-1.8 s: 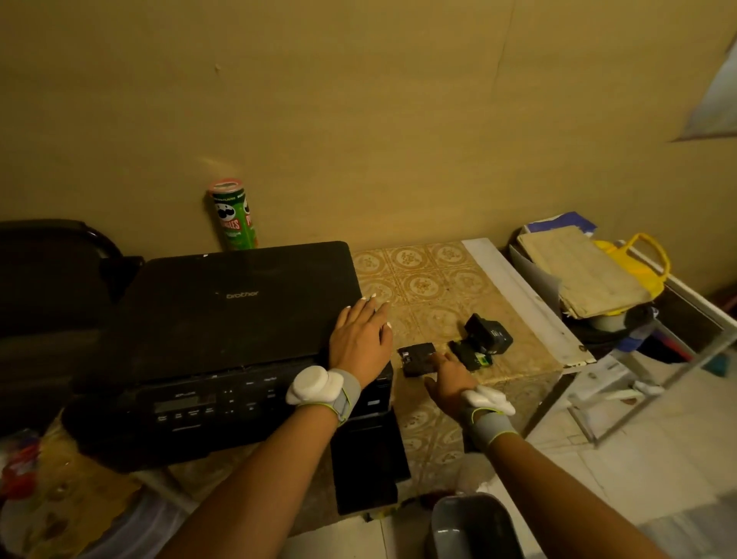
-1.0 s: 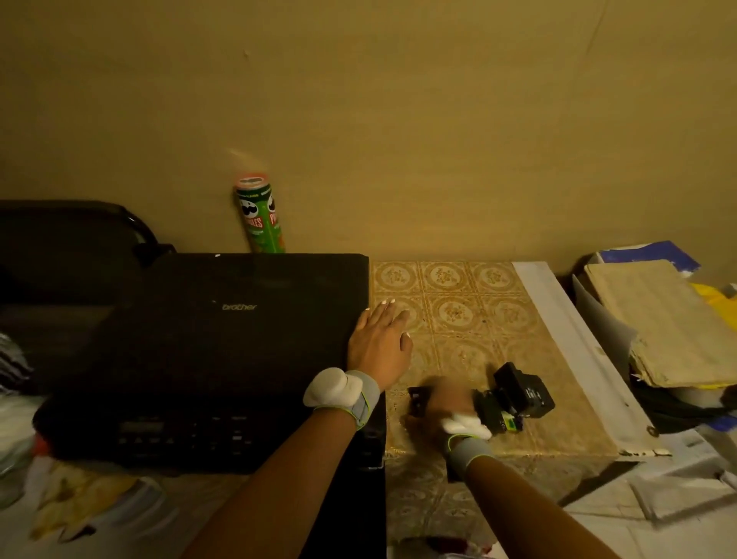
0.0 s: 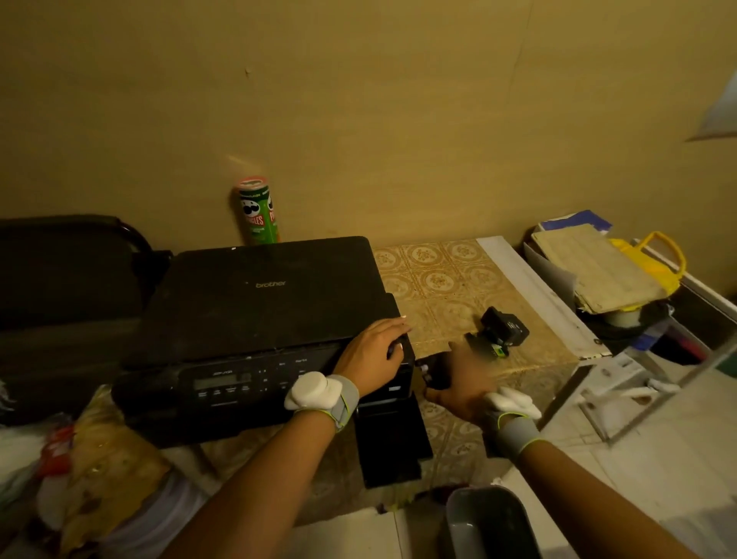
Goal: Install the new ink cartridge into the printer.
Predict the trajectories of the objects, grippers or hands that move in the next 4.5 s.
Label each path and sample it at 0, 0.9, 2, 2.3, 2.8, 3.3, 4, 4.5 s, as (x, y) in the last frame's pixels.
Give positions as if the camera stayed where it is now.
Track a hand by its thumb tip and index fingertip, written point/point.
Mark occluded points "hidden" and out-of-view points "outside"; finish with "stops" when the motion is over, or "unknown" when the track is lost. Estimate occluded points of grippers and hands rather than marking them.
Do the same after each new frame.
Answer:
black ink cartridge with magenta label: (435, 370) (400, 351) (378, 360) (376, 357) (370, 365) (367, 358) (368, 367) (368, 360)
left hand: (400, 341)/(411, 323) (372, 354)/(378, 365) (363, 359)/(365, 336) (363, 359)/(362, 339) (350, 354)/(357, 351) (350, 362)/(354, 348) (353, 380)/(361, 383) (359, 380)/(372, 375)
right hand: (422, 389)/(452, 339) (395, 369)/(415, 316) (386, 370)/(387, 366) (385, 356)/(386, 359) (386, 324)/(396, 359) (379, 364)/(378, 351) (385, 355)/(370, 329) (360, 384)/(379, 379)

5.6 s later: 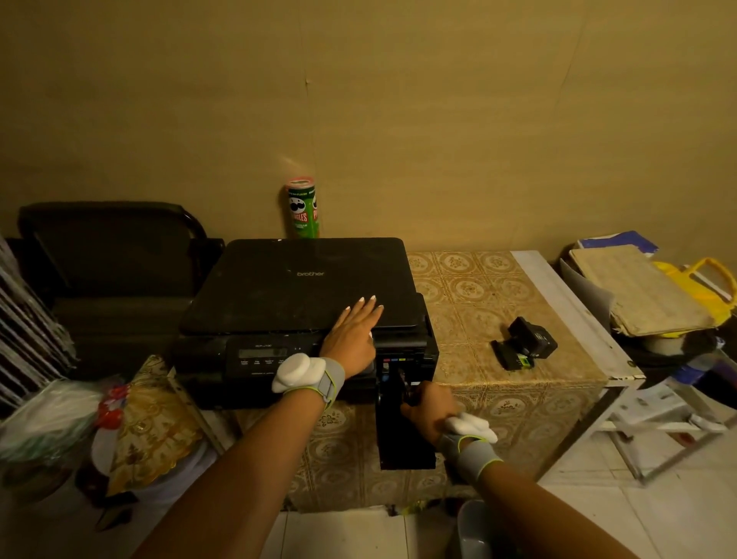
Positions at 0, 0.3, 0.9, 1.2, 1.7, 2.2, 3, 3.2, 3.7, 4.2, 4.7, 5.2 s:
black ink cartridge with magenta label: (407, 386) (404, 383) (398, 381) (399, 381) (398, 379) (396, 378) (397, 378) (398, 378) (398, 381) (409, 389) (405, 392) (413, 364)
left hand: (366, 328)/(380, 298) (368, 331)/(374, 306) (367, 329)/(376, 305) (369, 328)/(375, 305) (372, 331)/(376, 306) (371, 332)/(376, 306) (368, 331)/(376, 306) (367, 332)/(375, 305) (367, 332)/(375, 305) (367, 333)/(374, 306) (368, 333)/(374, 307) (390, 362)/(400, 337)
right hand: (401, 405)/(411, 401) (396, 400)/(406, 397) (389, 398)/(400, 397) (389, 400)/(402, 398) (387, 394)/(397, 394) (388, 385)/(396, 384) (391, 386)/(402, 384) (391, 386)/(402, 383) (392, 397)/(402, 392) (403, 404)/(411, 400) (407, 411)/(416, 408) (420, 385)/(431, 383)

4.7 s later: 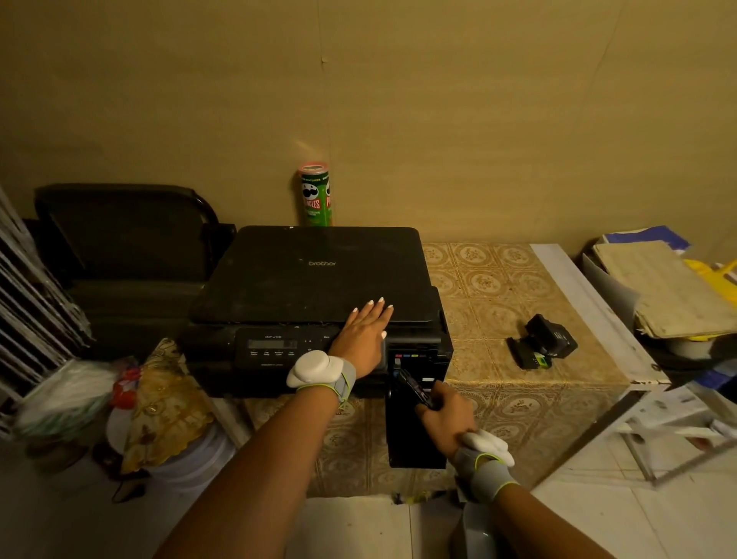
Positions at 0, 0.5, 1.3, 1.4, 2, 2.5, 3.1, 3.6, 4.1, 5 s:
black ink cartridge with magenta label: (417, 390) (427, 363) (413, 356) (413, 356) (428, 392) (412, 379) (405, 369) stops
left hand: (380, 327)/(387, 301) (403, 359)/(413, 333) (390, 343)/(397, 329) (393, 343)/(401, 330) (392, 330)/(404, 308) (394, 330)/(405, 308) (390, 326)/(406, 310) (395, 328)/(407, 310) (390, 330)/(406, 310) (396, 362)/(407, 321)
right hand: (418, 409)/(428, 407) (433, 383)/(445, 382) (417, 368)/(418, 361) (417, 370)/(423, 368) (424, 407)/(431, 403) (402, 392)/(412, 390) (411, 386)/(405, 390) (404, 378)/(402, 381) (402, 379)/(404, 383) (441, 414)/(454, 403)

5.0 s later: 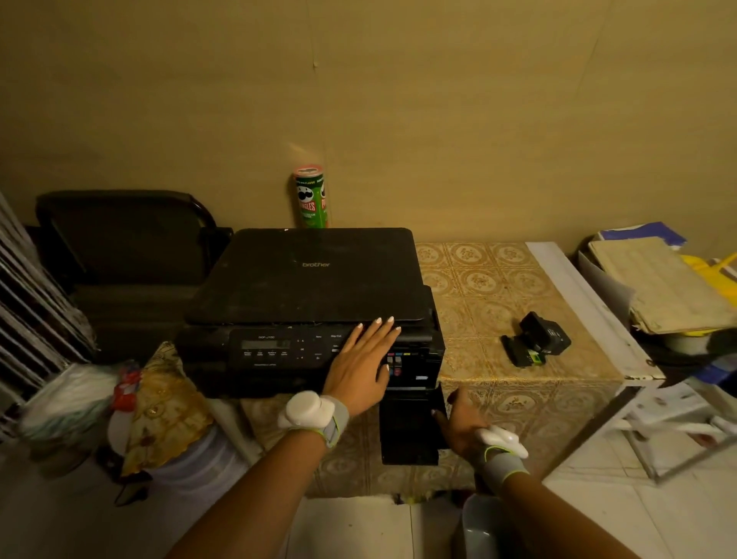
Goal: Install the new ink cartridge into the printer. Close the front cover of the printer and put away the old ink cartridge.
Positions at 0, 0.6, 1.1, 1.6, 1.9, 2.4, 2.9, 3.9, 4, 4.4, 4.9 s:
black printer ink compartment cover: (412, 428) (413, 401) (412, 375) (410, 369) stops
bulky black ink cartridge: (545, 333) (545, 333) (545, 333) (545, 333) (545, 333) (545, 333) (545, 333) (545, 330) (541, 329) (536, 334) (602, 358)
black and green cartridge piece: (522, 352) (522, 352) (522, 352) (522, 352) (522, 352) (522, 352) (522, 352) (524, 350) (524, 352) (525, 355) (547, 375)
left hand: (387, 360)/(398, 320) (389, 408)/(391, 394) (388, 352)/(395, 315) (390, 348)/(392, 317) (386, 360)/(392, 332) (382, 363)/(389, 342) (404, 336)/(397, 324) (520, 360)/(512, 324) (523, 364)/(512, 327) (527, 369)/(513, 337) (552, 392)/(538, 355)
right hand: (434, 412)/(447, 400) (443, 378)/(439, 382) (436, 374)/(439, 361) (427, 364)/(434, 339) (431, 360)/(429, 332) (431, 357)/(429, 342) (428, 360)/(429, 336) (555, 343)/(552, 306) (548, 343)/(546, 306) (539, 346)/(537, 326) (596, 379)/(607, 357)

